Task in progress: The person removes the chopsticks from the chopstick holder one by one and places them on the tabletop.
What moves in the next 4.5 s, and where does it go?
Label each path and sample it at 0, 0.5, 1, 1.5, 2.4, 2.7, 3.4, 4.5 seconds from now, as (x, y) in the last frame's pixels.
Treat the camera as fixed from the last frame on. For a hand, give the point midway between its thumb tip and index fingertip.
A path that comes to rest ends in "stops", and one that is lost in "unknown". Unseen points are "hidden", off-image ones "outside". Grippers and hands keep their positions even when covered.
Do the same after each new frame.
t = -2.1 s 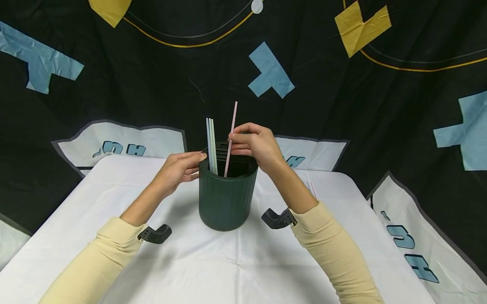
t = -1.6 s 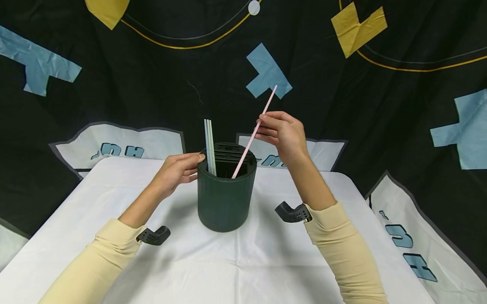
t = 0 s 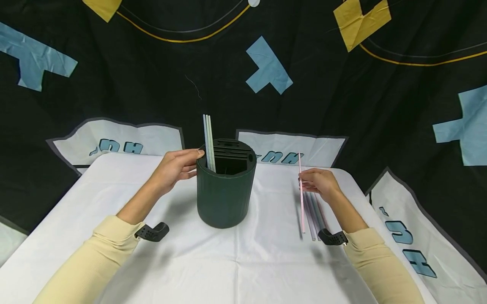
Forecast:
pink chopstick: (301, 193) (303, 207) stops
right hand: (302, 175) (300, 186) (301, 189) (301, 188) (299, 174) (286, 154) (237, 140) (212, 147)

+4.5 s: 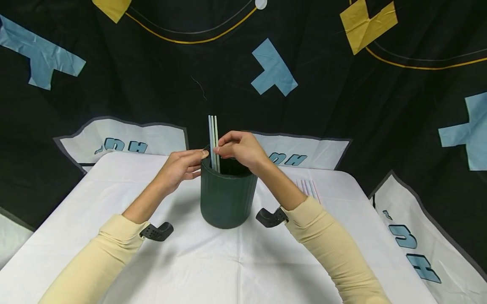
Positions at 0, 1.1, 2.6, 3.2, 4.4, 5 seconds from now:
pale green chopstick: (217, 144) (265, 128) (304, 192) (300, 210) stops
right hand: (217, 148) (274, 109) (303, 173) (298, 187) (300, 172) (261, 137)

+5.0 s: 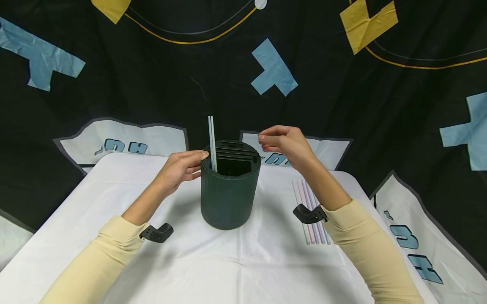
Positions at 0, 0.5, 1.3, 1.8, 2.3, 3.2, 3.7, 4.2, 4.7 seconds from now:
pale green chopstick: (214, 144) (214, 144) (214, 145) (222, 141) (238, 135) (280, 121) (297, 155) (296, 186) (297, 202)
right hand: (261, 137) (226, 141) (215, 150) (222, 141) (241, 128) (291, 99) (301, 134) (298, 166) (296, 182)

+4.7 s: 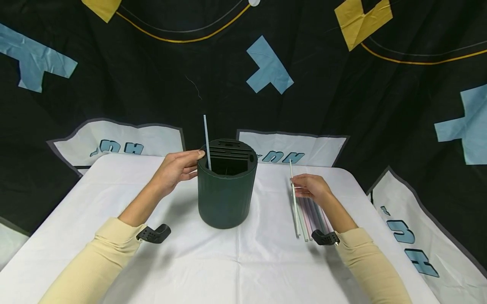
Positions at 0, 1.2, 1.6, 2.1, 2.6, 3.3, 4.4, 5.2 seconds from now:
pale green chopstick: (294, 199) (294, 210) stops
light blue chopstick: (207, 143) (207, 143) (207, 143) (207, 143) (207, 143) (208, 143) (244, 130) (281, 129)
right hand: (294, 180) (294, 189) (298, 179) (266, 141) (219, 144) (209, 150) (247, 119) (288, 113)

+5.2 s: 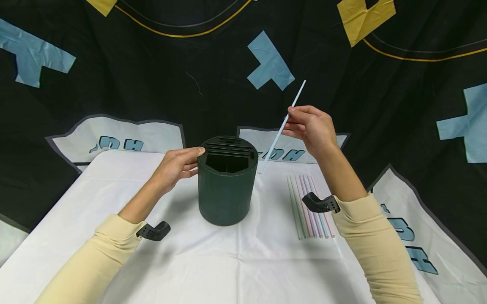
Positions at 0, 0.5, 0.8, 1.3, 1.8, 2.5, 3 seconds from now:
light blue chopstick: (282, 127) (293, 156) (293, 179) (292, 196) (289, 206) stops
right hand: (290, 110) (296, 139) (295, 161) (292, 178) (288, 185) (288, 187) (293, 187)

